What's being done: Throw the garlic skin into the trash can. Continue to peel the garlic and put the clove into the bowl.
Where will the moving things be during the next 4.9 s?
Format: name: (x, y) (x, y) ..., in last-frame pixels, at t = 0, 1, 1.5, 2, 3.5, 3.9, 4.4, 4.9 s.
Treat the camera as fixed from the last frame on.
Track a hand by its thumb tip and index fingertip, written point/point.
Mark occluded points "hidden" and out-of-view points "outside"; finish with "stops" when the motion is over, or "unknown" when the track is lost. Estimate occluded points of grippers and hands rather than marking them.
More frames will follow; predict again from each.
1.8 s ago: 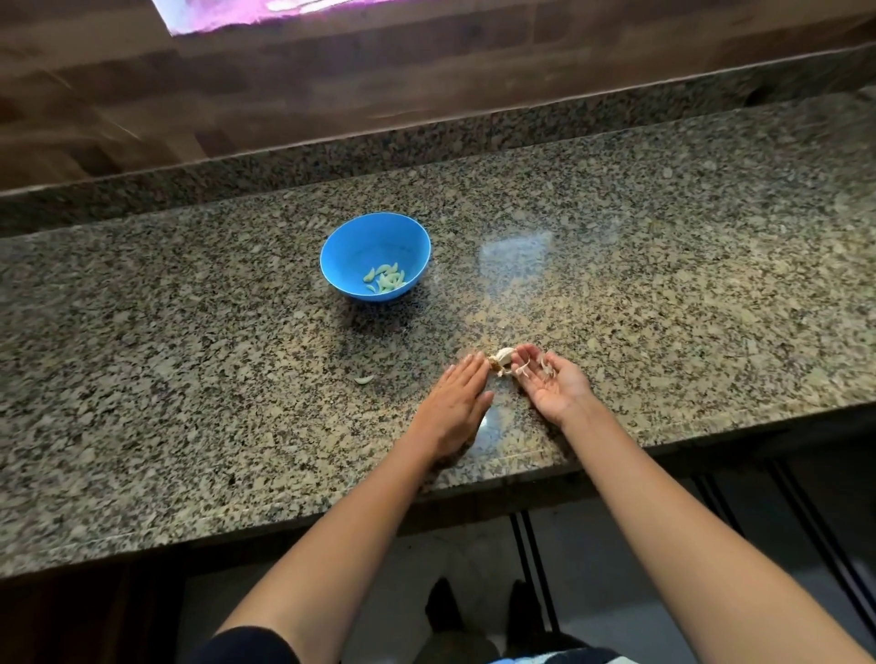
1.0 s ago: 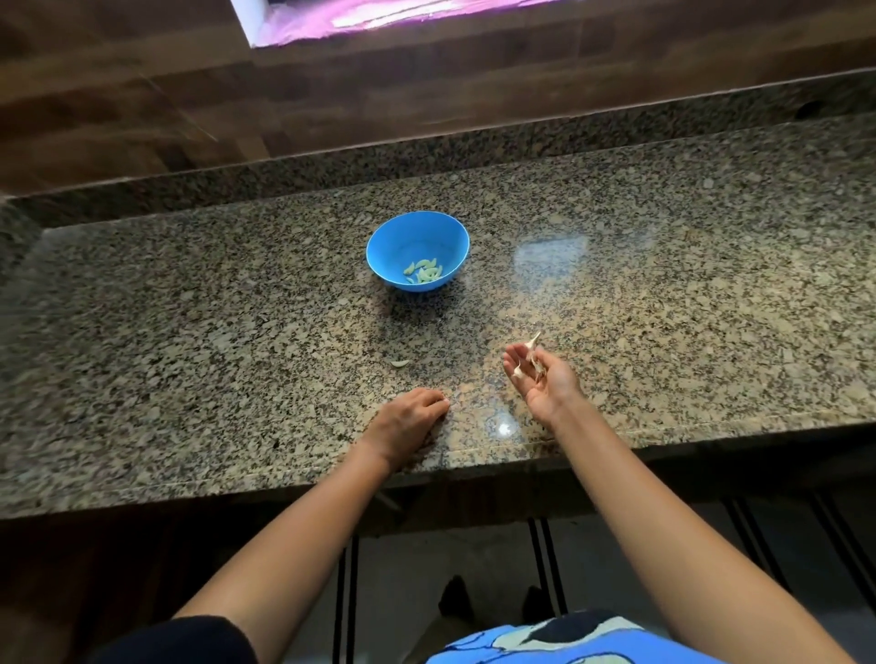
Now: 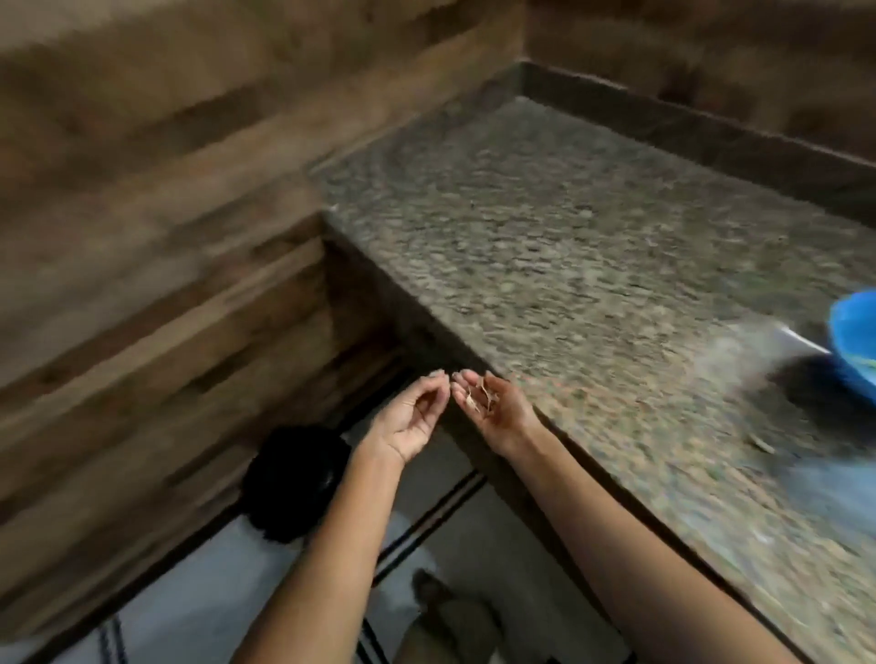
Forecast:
handful of garlic skins: (479, 396) (260, 398) (288, 413) (292, 453) hidden hidden hidden hidden
left hand: (441, 383)/(445, 377) (214, 420)/(212, 416) (271, 428)/(261, 425) (287, 460)/(287, 460) (771, 454)/(767, 455) outside outside outside
right hand: (482, 378)/(461, 378) (250, 387)/(243, 404) (281, 407)/(275, 418) (289, 440)/(294, 448) outside outside outside outside

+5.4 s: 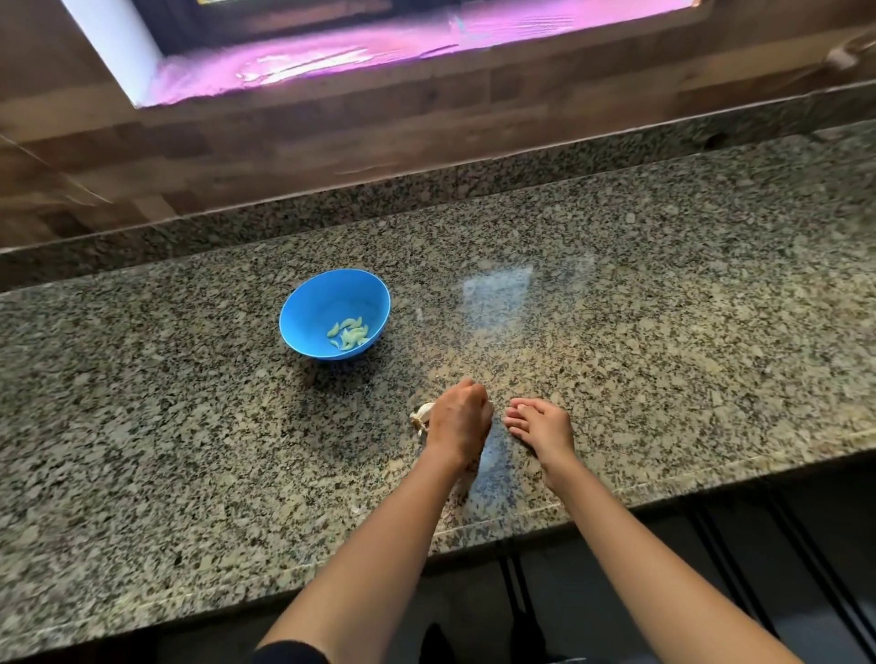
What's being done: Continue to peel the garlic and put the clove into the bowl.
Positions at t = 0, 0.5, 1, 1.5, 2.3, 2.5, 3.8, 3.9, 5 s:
garlic bulb with stem: (423, 416) (429, 414) (437, 412) (422, 420) (387, 435) stops
small garlic clove: hidden hidden hidden hidden (418, 422) (421, 422) (409, 437) (404, 437) (388, 447)
left hand: (487, 395)/(482, 403) (472, 434)/(464, 432) (465, 431)/(468, 425) (430, 420)/(433, 417) (415, 417)/(418, 420) (414, 418)/(414, 425) (400, 443)/(404, 448) (398, 443)/(399, 449) (378, 451)/(382, 457)
right hand: (520, 406)/(511, 401) (496, 410)/(486, 410) (464, 426)/(453, 424) (438, 432)/(434, 438) (427, 421)/(418, 427) (421, 425)/(421, 438) (412, 438)/(412, 436) (406, 442)/(408, 440) (398, 438)/(393, 450)

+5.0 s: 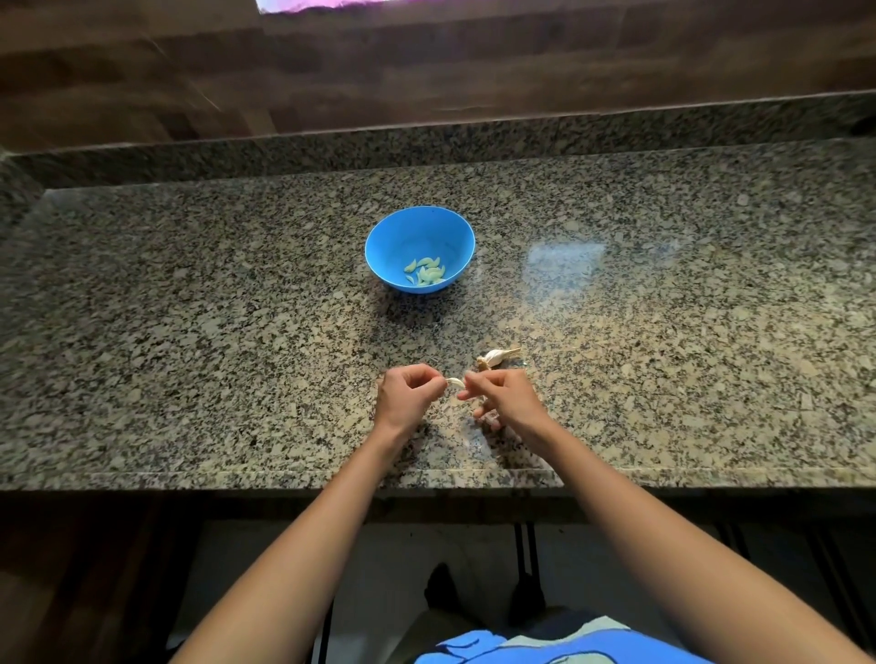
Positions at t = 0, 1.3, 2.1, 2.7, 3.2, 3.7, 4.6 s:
small garlic clove: (454, 382) (450, 378) (450, 376) (390, 376) stops
handful of garlic skins: hidden hidden hidden (509, 365) (485, 385) (493, 400) (583, 409)
left hand: (444, 383)/(447, 390) (442, 378)/(443, 378) (443, 382)/(441, 370) (458, 372)/(452, 346) (443, 401)/(446, 402) (481, 384)/(482, 374) (535, 405)/(522, 357)
right hand: (466, 375)/(458, 386) (473, 366)/(469, 369) (465, 381)/(462, 380) (513, 359)/(505, 361) (488, 387)/(481, 393) (486, 388)/(474, 392) (589, 391)/(569, 393)

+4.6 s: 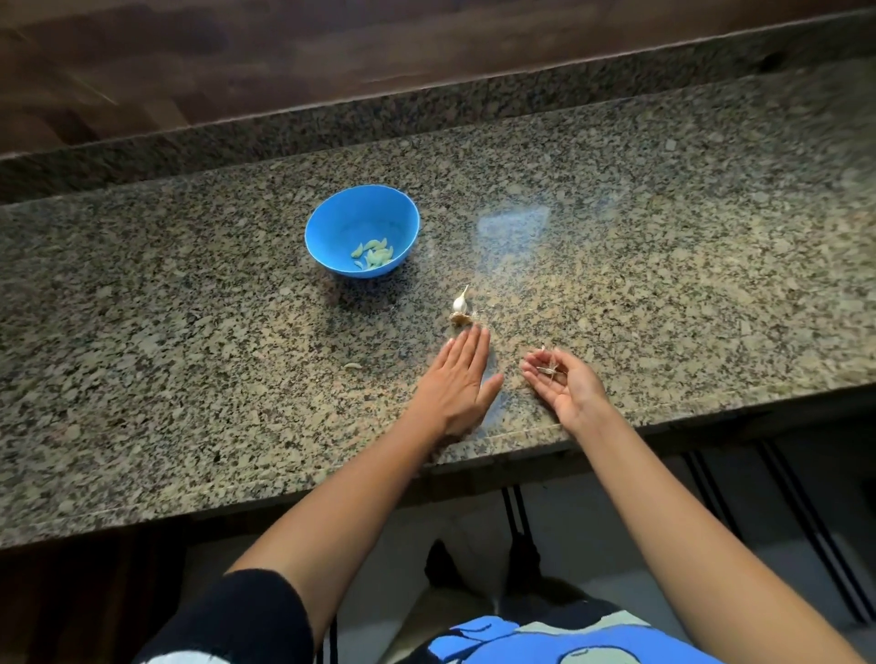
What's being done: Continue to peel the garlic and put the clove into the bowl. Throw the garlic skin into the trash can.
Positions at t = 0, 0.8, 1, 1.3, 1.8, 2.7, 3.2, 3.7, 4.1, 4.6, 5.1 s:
handful of garlic skins: (547, 368) (465, 375) (448, 379) (427, 378) (179, 510) hidden hidden outside hidden hidden hidden
left hand: (501, 371)/(482, 327) (397, 428)/(420, 409) (384, 437)/(396, 428) (384, 413)/(389, 415) (96, 566)/(75, 567) outside outside outside outside outside outside
right hand: (551, 350)/(532, 354) (467, 359)/(450, 365) (447, 362)/(431, 369) (430, 367)/(414, 376) (166, 502)/(152, 518) outside outside outside outside outside outside

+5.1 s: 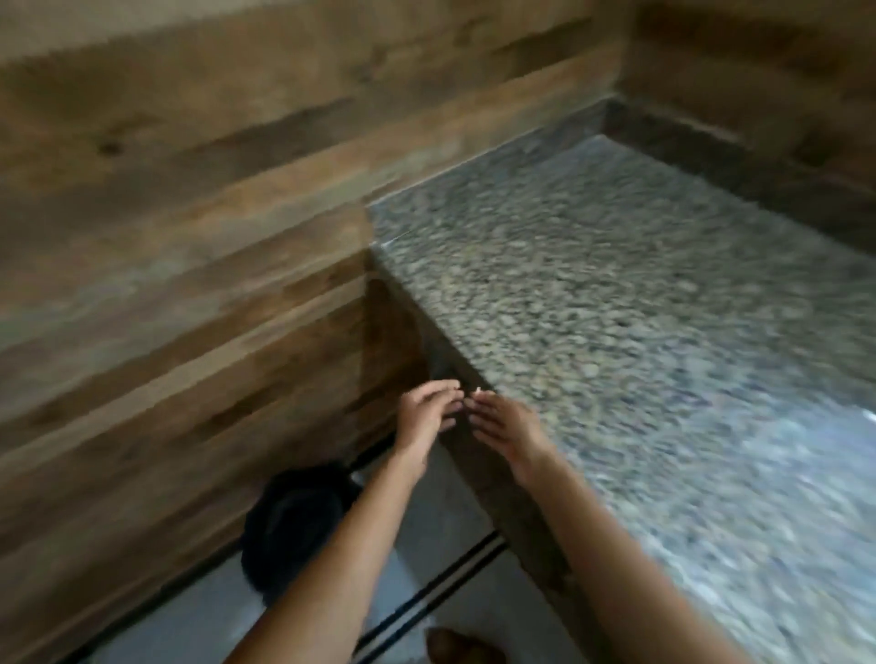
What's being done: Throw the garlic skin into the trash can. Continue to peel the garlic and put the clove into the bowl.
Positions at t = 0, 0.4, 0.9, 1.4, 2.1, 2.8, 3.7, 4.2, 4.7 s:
left hand: (450, 393)/(460, 385) (854, 599)/outside outside outside outside outside outside outside outside
right hand: (483, 397)/(467, 394) outside outside outside outside outside outside outside outside

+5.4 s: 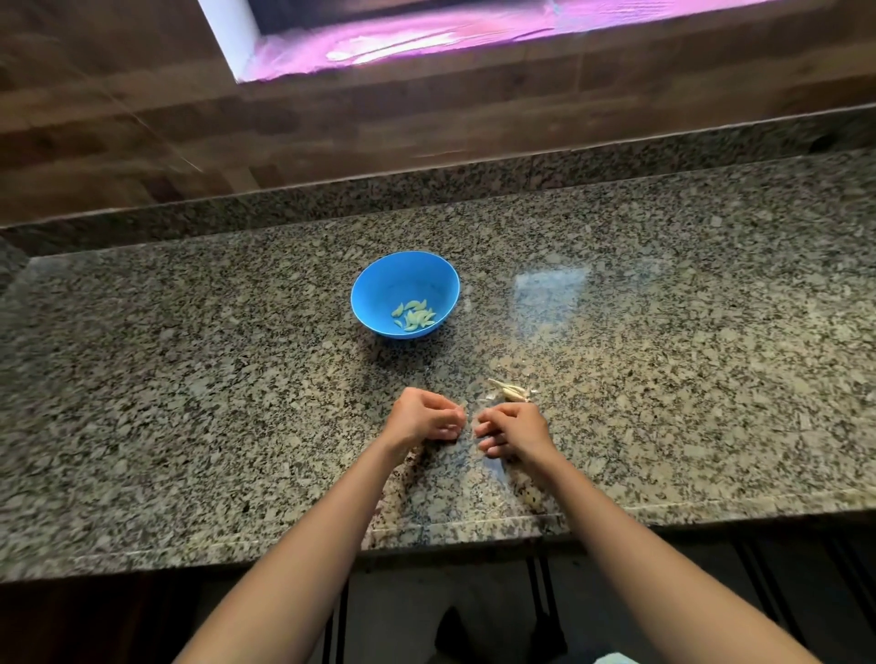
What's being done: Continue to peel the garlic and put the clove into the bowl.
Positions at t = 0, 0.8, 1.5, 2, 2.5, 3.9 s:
right hand: (485, 414)/(475, 423) (476, 413)/(469, 407) (465, 403)/(468, 420) (467, 432)/(475, 429) (467, 424)/(467, 421) (466, 409)/(465, 413)

